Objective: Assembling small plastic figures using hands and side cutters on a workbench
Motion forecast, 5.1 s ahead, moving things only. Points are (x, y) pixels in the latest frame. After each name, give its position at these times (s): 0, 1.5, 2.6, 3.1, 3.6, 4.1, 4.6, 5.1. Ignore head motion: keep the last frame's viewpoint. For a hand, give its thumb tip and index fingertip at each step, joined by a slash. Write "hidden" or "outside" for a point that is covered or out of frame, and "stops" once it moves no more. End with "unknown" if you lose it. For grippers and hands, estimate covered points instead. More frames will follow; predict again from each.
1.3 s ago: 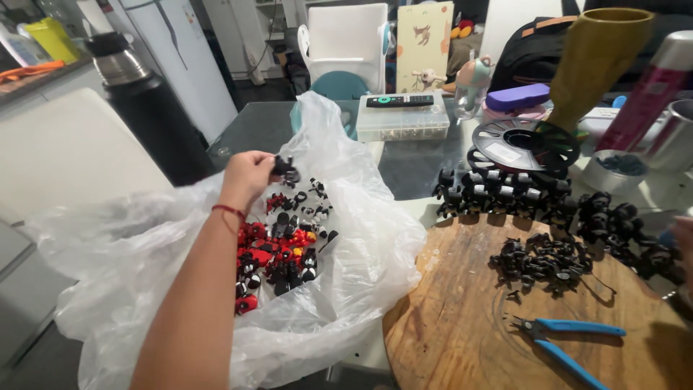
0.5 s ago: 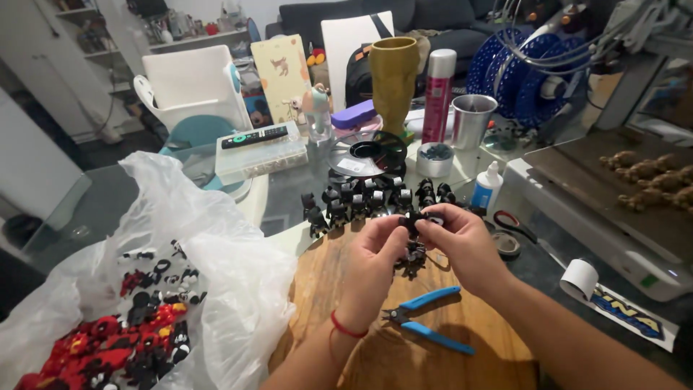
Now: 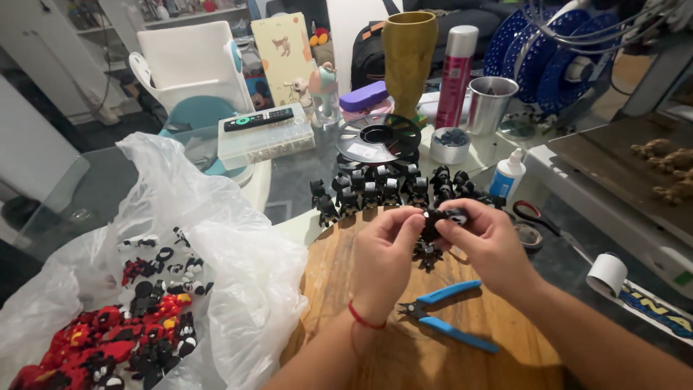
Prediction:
left hand: (420, 218)/(420, 212) (423, 227)/(422, 220) (423, 231)/(423, 228) (428, 227)/(422, 217) (432, 230)/(421, 223) (425, 223)/(418, 219) (436, 228)/(421, 218) (440, 234)/(424, 219)
right hand: (441, 224)/(435, 213) (442, 223)/(436, 212) (447, 216)/(440, 206) (442, 219)/(436, 210) (446, 213)/(442, 205) (440, 221)/(434, 212) (452, 213)/(443, 206) (448, 217)/(442, 208)

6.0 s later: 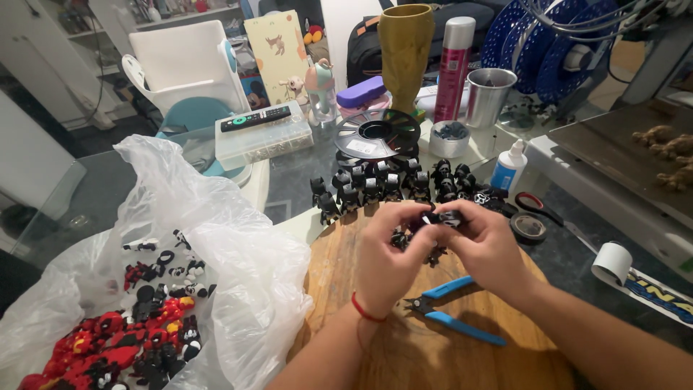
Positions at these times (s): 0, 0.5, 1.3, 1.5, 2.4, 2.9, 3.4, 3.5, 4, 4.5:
black plastic figure with white markings: (437, 219) (443, 209) (441, 210) (440, 212) (443, 206) (443, 205) (448, 199) (447, 202) (444, 203) (446, 210)
left hand: (440, 225)/(430, 206) (423, 216)/(419, 205) (431, 221)/(417, 197) (432, 222)/(419, 202) (430, 225)/(409, 190) (432, 227)/(420, 202) (403, 206)/(412, 195) (405, 208)/(418, 199) (412, 213)/(420, 193) (421, 219)/(426, 189)
right hand: (429, 229)/(428, 213) (446, 213)/(442, 204) (440, 216)/(442, 206) (438, 216)/(439, 207) (448, 207)/(447, 199) (446, 206)/(448, 200) (447, 206)/(450, 199) (446, 208)/(448, 201) (442, 210)/(447, 199) (437, 220)/(445, 205)

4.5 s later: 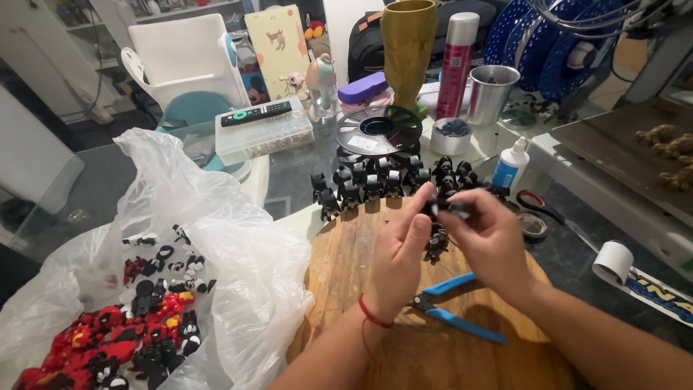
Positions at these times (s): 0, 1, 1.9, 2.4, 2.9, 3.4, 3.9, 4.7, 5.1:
black plastic figure with white markings: (448, 207) (439, 214) (434, 218) (433, 218) (435, 216) (437, 206) (434, 201) (440, 202) (439, 206)
left hand: (423, 216)/(428, 186) (425, 214)/(426, 203) (416, 211)/(418, 205) (416, 214)/(418, 209) (417, 216)/(418, 212) (419, 213)/(420, 199) (422, 213)/(421, 206) stops
right hand: (438, 217)/(447, 202) (432, 220)/(429, 209) (429, 221)/(425, 209) (431, 223)/(428, 209) (438, 217)/(432, 207) (430, 222)/(432, 195) (436, 214)/(435, 199) (442, 210)/(433, 204) (440, 213)/(430, 206)

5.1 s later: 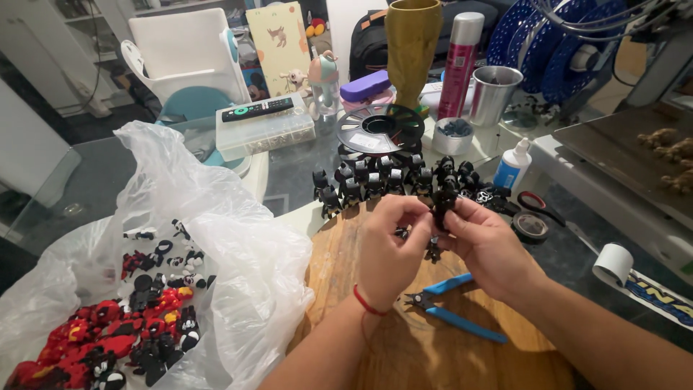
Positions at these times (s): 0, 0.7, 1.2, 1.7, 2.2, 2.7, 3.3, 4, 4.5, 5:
right hand: (444, 213)/(434, 206) (451, 211)/(436, 209) (453, 212)/(436, 208) (462, 198)/(435, 192) (448, 213)/(446, 200) (446, 214)/(445, 205) (441, 222)/(445, 191) (445, 219)/(448, 198) (445, 218)/(447, 198) (439, 223)/(444, 199)

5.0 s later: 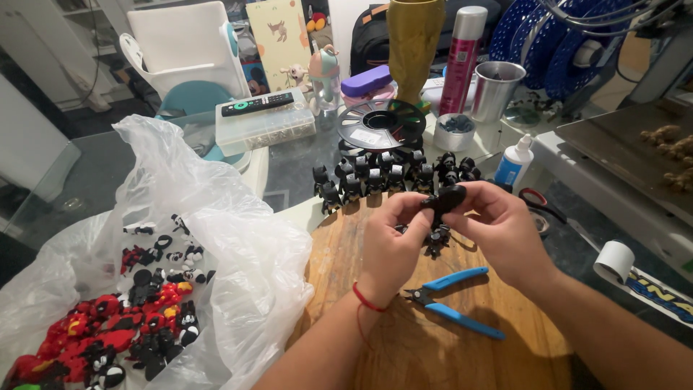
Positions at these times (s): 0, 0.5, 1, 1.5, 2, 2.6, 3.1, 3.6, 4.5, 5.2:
black plastic figure with white markings: (445, 200) (456, 203) (454, 202) (456, 200) (448, 209) (448, 206) (449, 204) (499, 168) (523, 227) (517, 225)
left hand: (429, 212)/(430, 199) (443, 216)/(442, 199) (444, 218)/(440, 202) (446, 219)/(440, 200) (452, 225)/(448, 195) (441, 212)/(437, 208) (450, 217)/(438, 204) (415, 200)/(415, 196) stops
right hand: (440, 219)/(445, 194) (447, 214)/(450, 191) (448, 208)/(449, 192) (451, 209)/(452, 185) (462, 196)/(450, 188) (461, 195)/(450, 187) (461, 198)/(459, 184) (505, 165)/(503, 148) (497, 200)/(510, 198) (491, 204)/(513, 207)

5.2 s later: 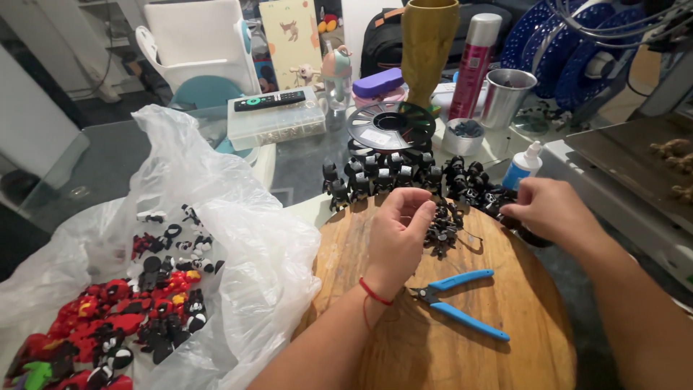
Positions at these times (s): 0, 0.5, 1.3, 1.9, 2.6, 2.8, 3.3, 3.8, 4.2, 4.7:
black plastic figure with white markings: (165, 333) (165, 333) (165, 333) (186, 333) (187, 322) (178, 300) (177, 294) (158, 283) hidden hidden
left hand: (431, 204)/(431, 200) (496, 226)/(512, 213) (116, 326)/(137, 322) (175, 364)/(167, 330) (163, 349)/(165, 338) (160, 324)/(148, 323) (146, 300)/(154, 302) (140, 294)/(151, 282) (124, 316)/(154, 306) (145, 329)/(153, 320)
right hand: (503, 210)/(525, 214) (491, 220)/(487, 203) (437, 230)/(443, 229) (454, 215)/(455, 209) (453, 216)/(456, 213) (452, 221)/(454, 216) (442, 235)/(447, 229) (428, 270)/(426, 266) (429, 256)/(430, 251) (437, 250)/(436, 243)

